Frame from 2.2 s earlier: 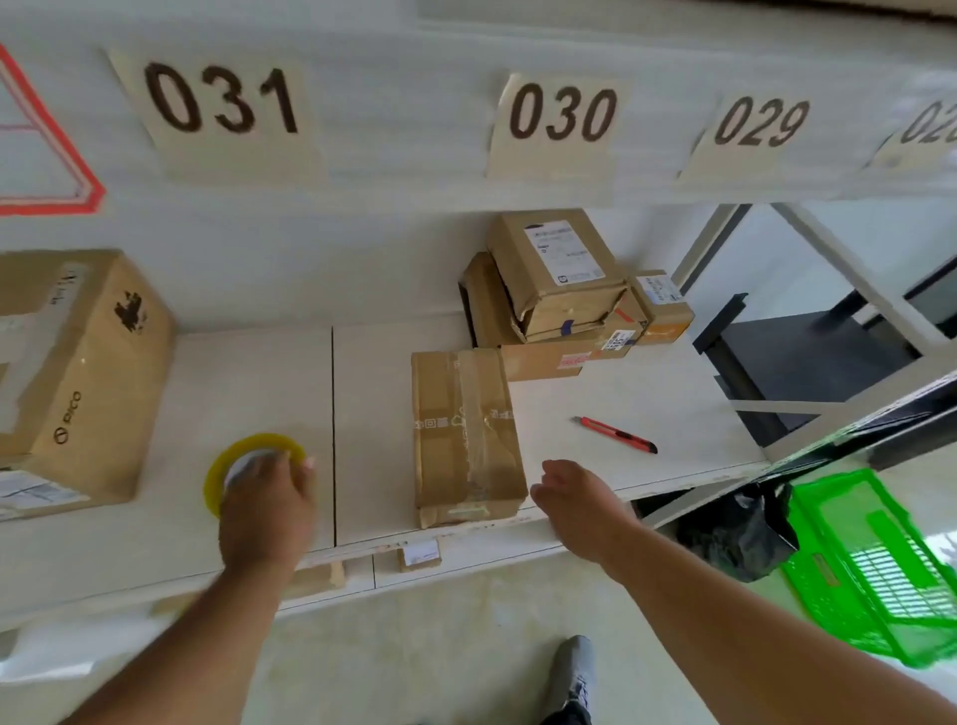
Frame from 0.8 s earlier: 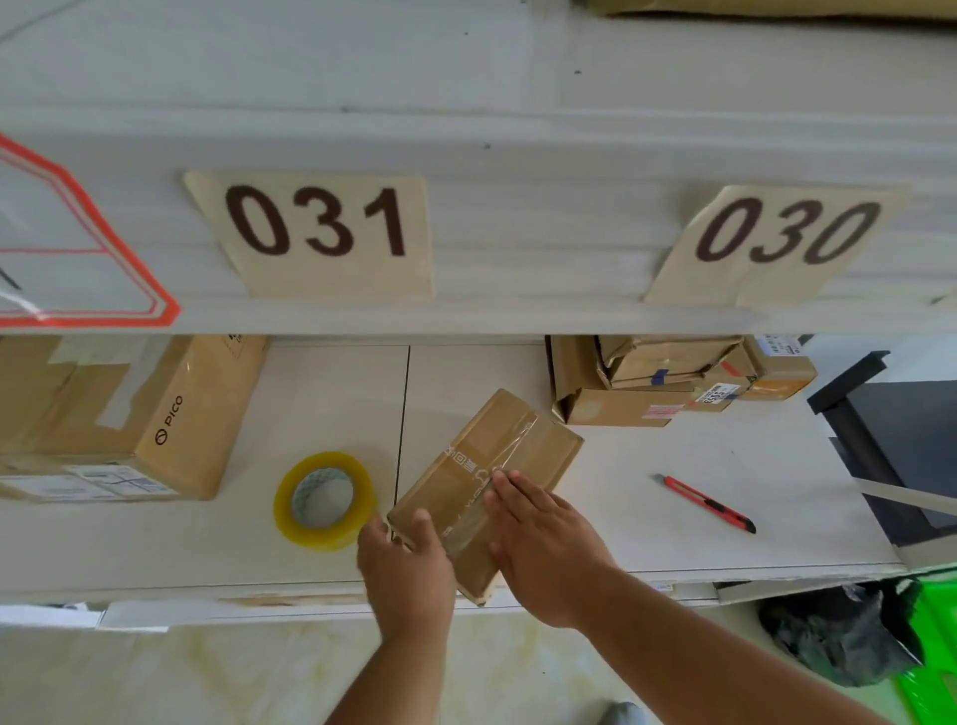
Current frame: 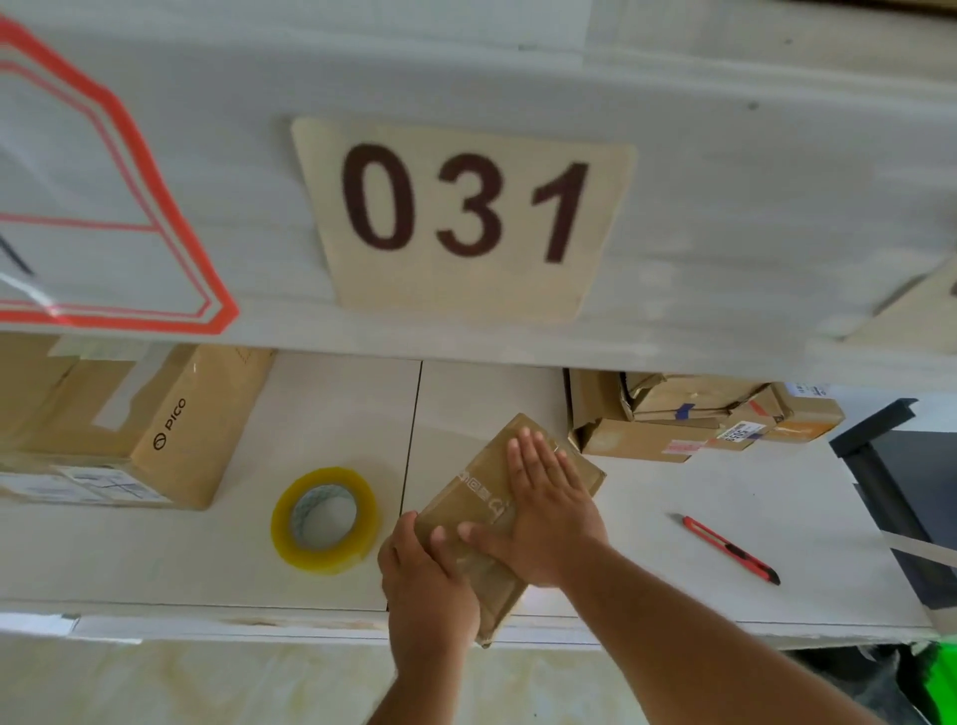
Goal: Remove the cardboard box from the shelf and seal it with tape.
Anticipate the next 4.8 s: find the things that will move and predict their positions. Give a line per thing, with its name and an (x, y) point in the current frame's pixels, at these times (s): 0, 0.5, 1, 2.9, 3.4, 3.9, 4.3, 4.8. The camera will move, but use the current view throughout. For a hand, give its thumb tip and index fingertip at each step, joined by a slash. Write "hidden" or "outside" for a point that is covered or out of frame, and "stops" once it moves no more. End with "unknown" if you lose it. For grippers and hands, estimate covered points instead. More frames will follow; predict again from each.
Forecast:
right hand: (463, 519)/(516, 433) (495, 445)/(543, 405) (431, 593)/(439, 520) (453, 518)/(487, 453) (437, 589)/(434, 521) (466, 496)/(510, 434) (478, 449)/(541, 417) (465, 516)/(503, 459)

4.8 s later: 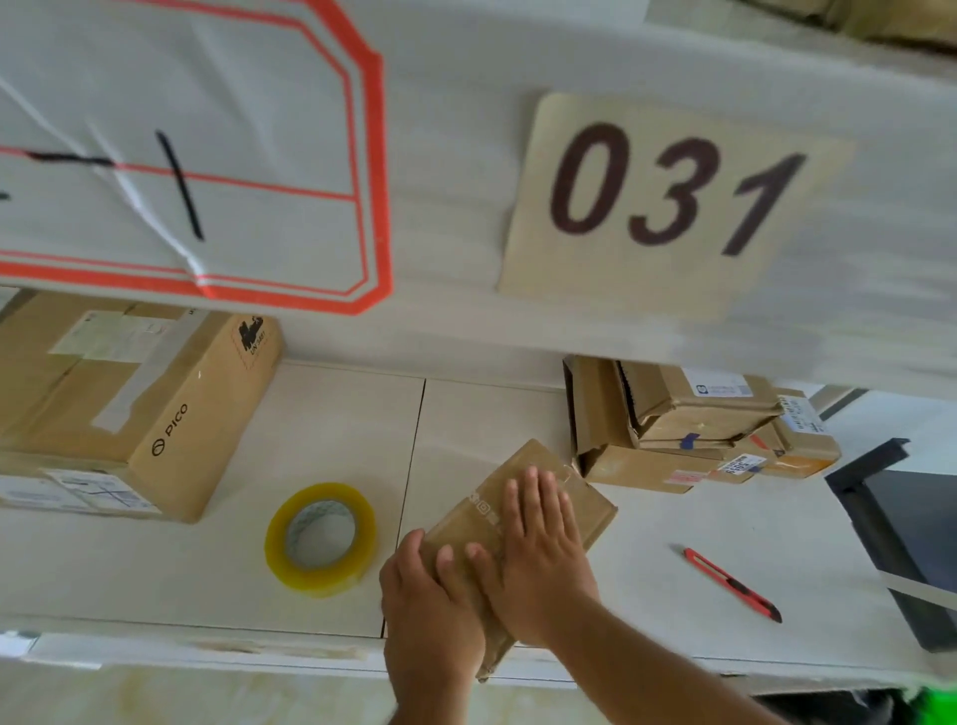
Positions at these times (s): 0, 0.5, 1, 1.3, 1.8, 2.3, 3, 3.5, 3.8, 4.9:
cardboard box with clear tape and white print: (505, 538) (516, 528) (504, 552) (502, 552) (536, 568) (673, 681) hidden hidden hidden hidden
left hand: (439, 547)/(419, 528) (432, 549)/(418, 525) (434, 548)/(418, 525) (434, 544)/(421, 522) (460, 563)/(442, 560) (619, 717)/(582, 723) unknown
right hand: (472, 539)/(510, 482) (494, 602)/(478, 556) (491, 498)/(556, 456) (518, 513)/(569, 462) (519, 674)/(528, 683) outside unknown

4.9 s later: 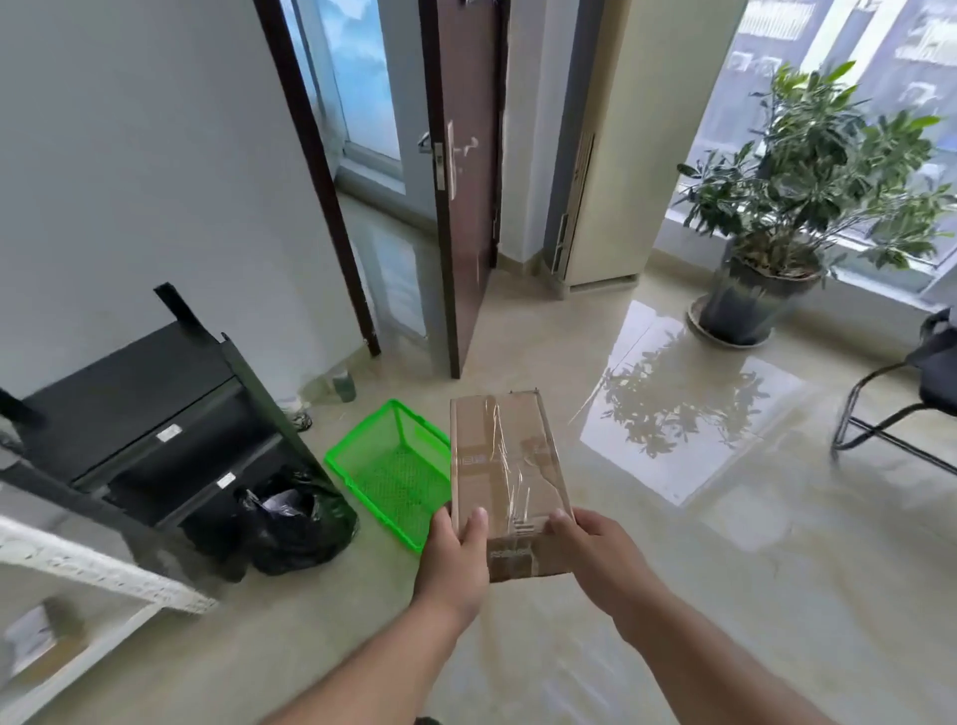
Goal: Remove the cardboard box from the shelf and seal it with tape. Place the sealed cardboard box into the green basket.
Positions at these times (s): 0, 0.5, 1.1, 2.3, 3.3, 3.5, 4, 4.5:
cardboard box with clear tape and white print: (505, 481) (488, 453) (453, 430) (422, 482) stops
left hand: (478, 507)/(468, 504) (470, 435)/(455, 444) (451, 372)/(443, 388) (392, 399)/(373, 414) (115, 538)/(68, 558) outside outside outside
right hand: (557, 511)/(541, 539) (527, 417)/(520, 437) (496, 347)/(492, 362) (434, 367)/(440, 378) (200, 444)/(233, 456) (94, 513)/(131, 533) outside outside

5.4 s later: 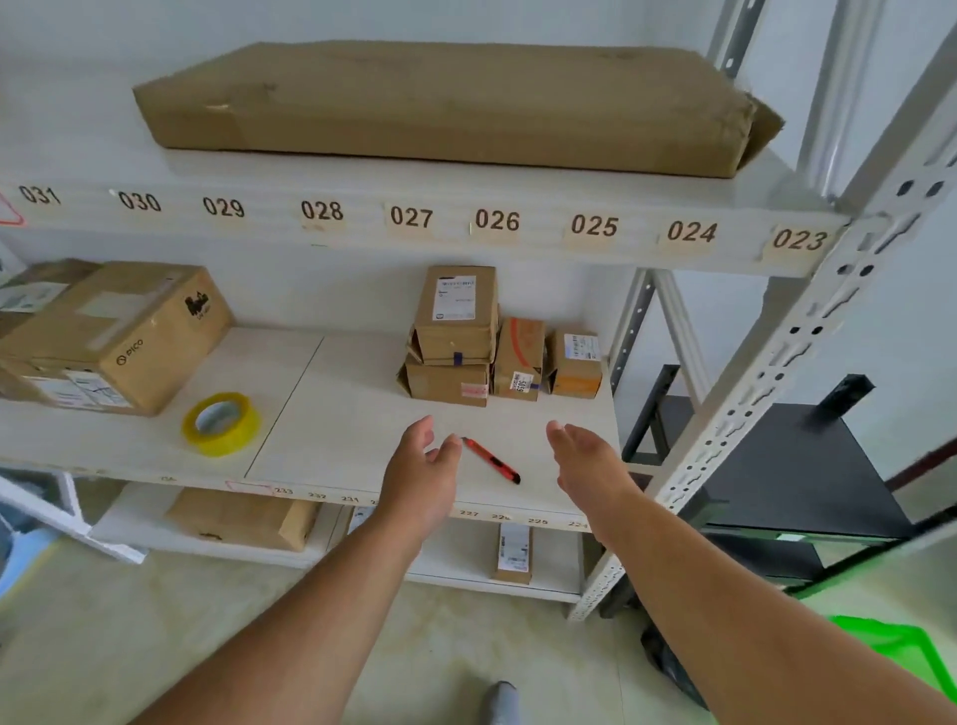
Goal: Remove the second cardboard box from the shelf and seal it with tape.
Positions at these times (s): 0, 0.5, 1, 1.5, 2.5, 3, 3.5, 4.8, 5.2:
cardboard box with white label and blue tab: (456, 312) (459, 342) (468, 314) (474, 338) (431, 451) (425, 451) (429, 449) (431, 463) (432, 465)
left hand: (454, 431)/(433, 412) (420, 334)/(415, 333) (421, 336)/(410, 323) (417, 352)/(423, 345) (366, 456)/(382, 447) (369, 443)/(380, 425) (365, 443)/(374, 427) (369, 412)/(376, 397) (367, 412)/(367, 400)
right hand: (551, 426)/(549, 452) (496, 341)/(491, 340) (483, 316)/(485, 328) (476, 339)/(472, 344) (416, 451)/(400, 449) (395, 447)/(408, 417) (385, 443)/(388, 420) (402, 413)/(415, 395) (406, 418)/(431, 394)

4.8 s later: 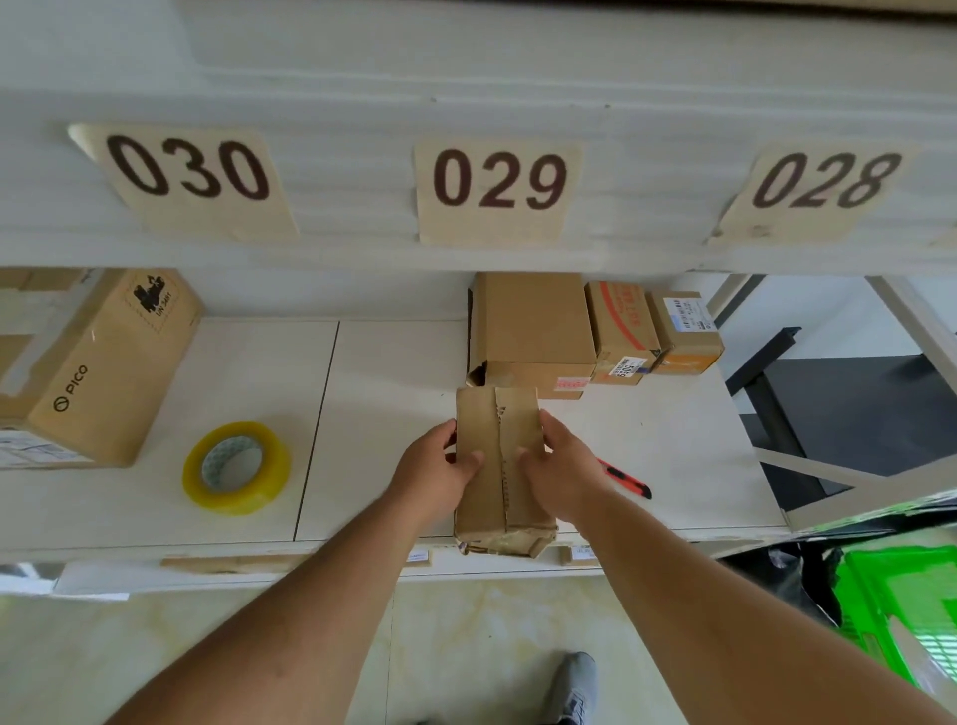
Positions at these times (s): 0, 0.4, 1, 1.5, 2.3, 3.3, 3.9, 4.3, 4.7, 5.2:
left hand: (479, 448)/(476, 421) (477, 449)/(460, 425) (475, 436)/(454, 404) (467, 438)/(449, 411) (477, 518)/(483, 489) (487, 514)/(456, 462) (491, 510)/(460, 447) (483, 510)/(463, 458) (488, 502)/(461, 450) (486, 494)/(457, 452)
right hand: (525, 445)/(527, 412) (530, 449)/(547, 407) (530, 429)/(532, 405) (538, 441)/(550, 409) (543, 516)/(550, 472) (536, 524)/(551, 461) (544, 497)/(545, 436) (547, 506)/(553, 436) (538, 514)/(543, 443) (541, 518)/(530, 503)

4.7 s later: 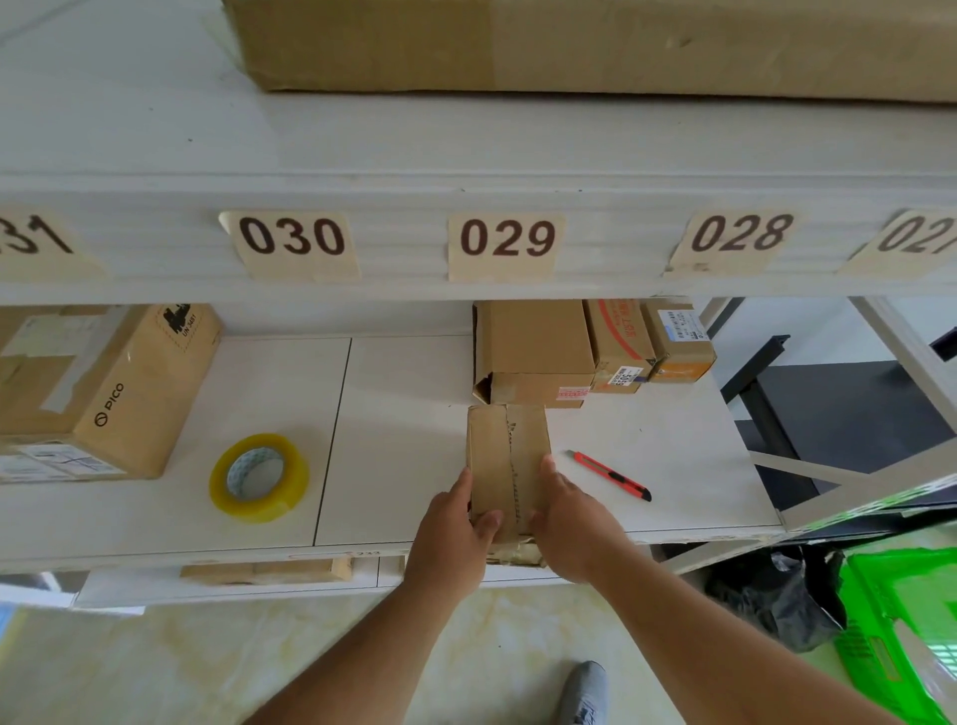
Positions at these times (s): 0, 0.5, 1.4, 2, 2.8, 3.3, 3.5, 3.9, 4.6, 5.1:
cardboard box with white label and blue tab: (508, 477) (514, 478) (519, 473) (522, 454) stops
yellow roll of packing tape: (259, 475) (259, 475) (259, 475) (259, 475) (298, 506) (401, 612) (462, 647) (524, 698) outside outside
left hand: (497, 503)/(470, 455) (495, 495)/(467, 458) (487, 454)/(478, 418) (350, 497)/(349, 476) (232, 557)/(218, 523) (387, 556)/(388, 489) (434, 564)/(446, 548) (414, 495)/(412, 536) outside outside
right hand: (544, 514)/(547, 447) (547, 517)/(536, 504) (558, 446)/(547, 420) (406, 460)/(402, 449) (287, 524)/(306, 521) (360, 631)/(359, 600) (431, 681)/(436, 638) outside/(546, 640) outside/(650, 716) outside

